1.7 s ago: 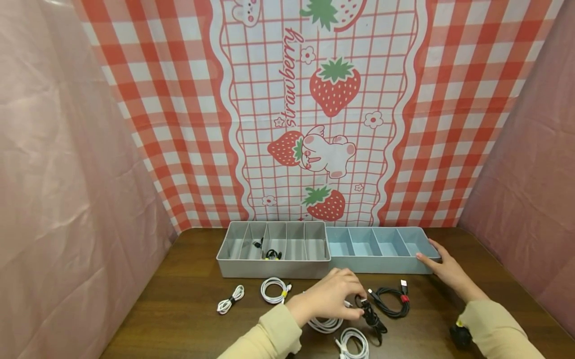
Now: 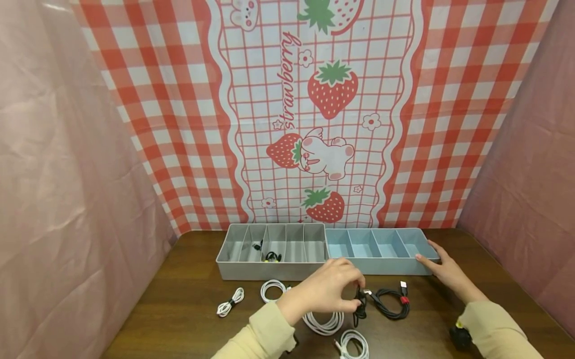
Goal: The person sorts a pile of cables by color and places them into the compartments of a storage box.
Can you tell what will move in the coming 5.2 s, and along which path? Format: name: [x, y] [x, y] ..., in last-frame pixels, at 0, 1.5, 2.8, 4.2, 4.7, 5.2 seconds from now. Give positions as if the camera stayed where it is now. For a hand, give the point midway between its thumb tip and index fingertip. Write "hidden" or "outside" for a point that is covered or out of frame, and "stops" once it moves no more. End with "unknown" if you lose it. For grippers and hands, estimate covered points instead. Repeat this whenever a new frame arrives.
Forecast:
black bundled cable: [360, 306] [351, 277] [319, 238] [294, 230] [293, 232] [293, 239]
left hand: [365, 295] [353, 267] [321, 228] [299, 221] [297, 223] [297, 230]

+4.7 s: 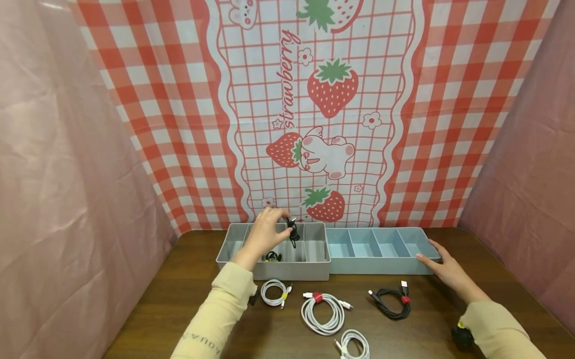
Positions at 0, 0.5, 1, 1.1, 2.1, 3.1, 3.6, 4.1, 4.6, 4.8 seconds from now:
black bundled cable: [293, 231] [293, 239] [295, 243] [295, 244] [293, 245] [294, 242] stops
left hand: [297, 223] [297, 230] [298, 234] [298, 235] [295, 235] [300, 231] [310, 233] [318, 235] [330, 244] [337, 250]

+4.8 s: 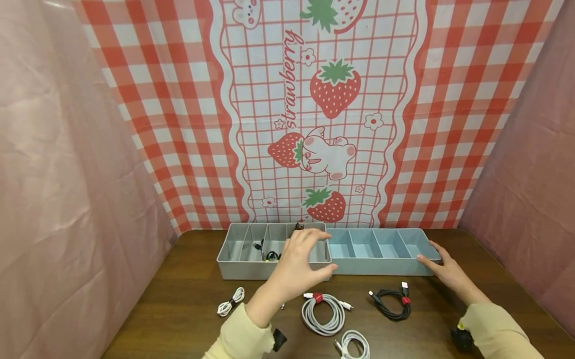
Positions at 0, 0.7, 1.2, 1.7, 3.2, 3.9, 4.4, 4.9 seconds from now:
left hand: [339, 251] [357, 269] [369, 279] [371, 285] [381, 293] [378, 302] [375, 310] [374, 311]

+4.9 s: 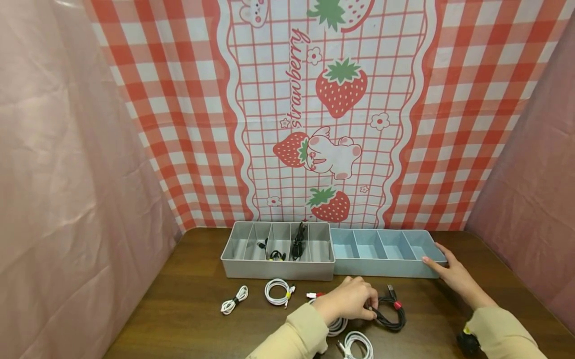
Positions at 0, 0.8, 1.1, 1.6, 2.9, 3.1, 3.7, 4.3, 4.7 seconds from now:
black coiled cable with red tie: [389, 312] [387, 315] [383, 315] [376, 313] [373, 299] [372, 297] [365, 287] [353, 274] [346, 268]
left hand: [378, 313] [381, 310] [381, 308] [380, 306] [376, 290] [374, 286] [364, 278] [352, 265] [345, 259]

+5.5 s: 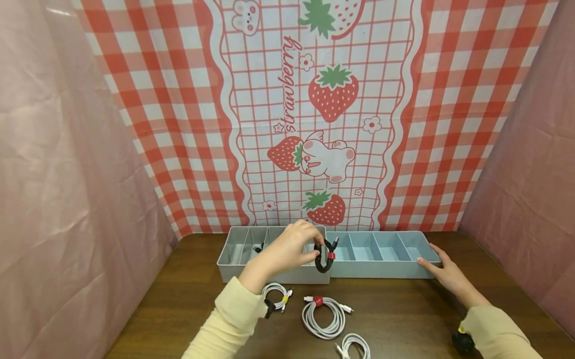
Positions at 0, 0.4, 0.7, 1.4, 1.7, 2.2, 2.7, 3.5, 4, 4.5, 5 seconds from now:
black coiled cable with red tie: [324, 255] [320, 249] [317, 248] [313, 248] [313, 250] [310, 251] [312, 253] stops
left hand: [326, 248] [322, 243] [319, 240] [315, 240] [315, 242] [315, 244] [315, 244] [316, 248] [314, 244] [305, 238] [297, 236]

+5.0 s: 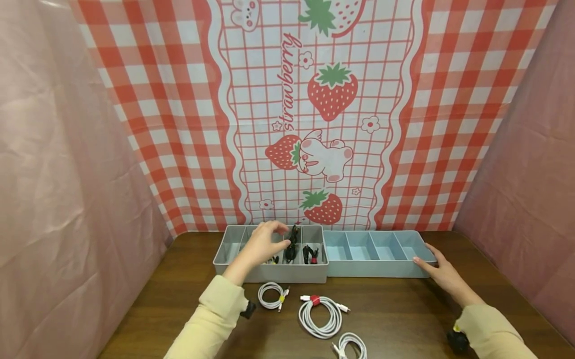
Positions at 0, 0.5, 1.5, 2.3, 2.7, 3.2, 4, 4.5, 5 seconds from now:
left hand: [295, 235] [284, 234] [250, 235] [235, 244] [232, 246] [233, 248] stops

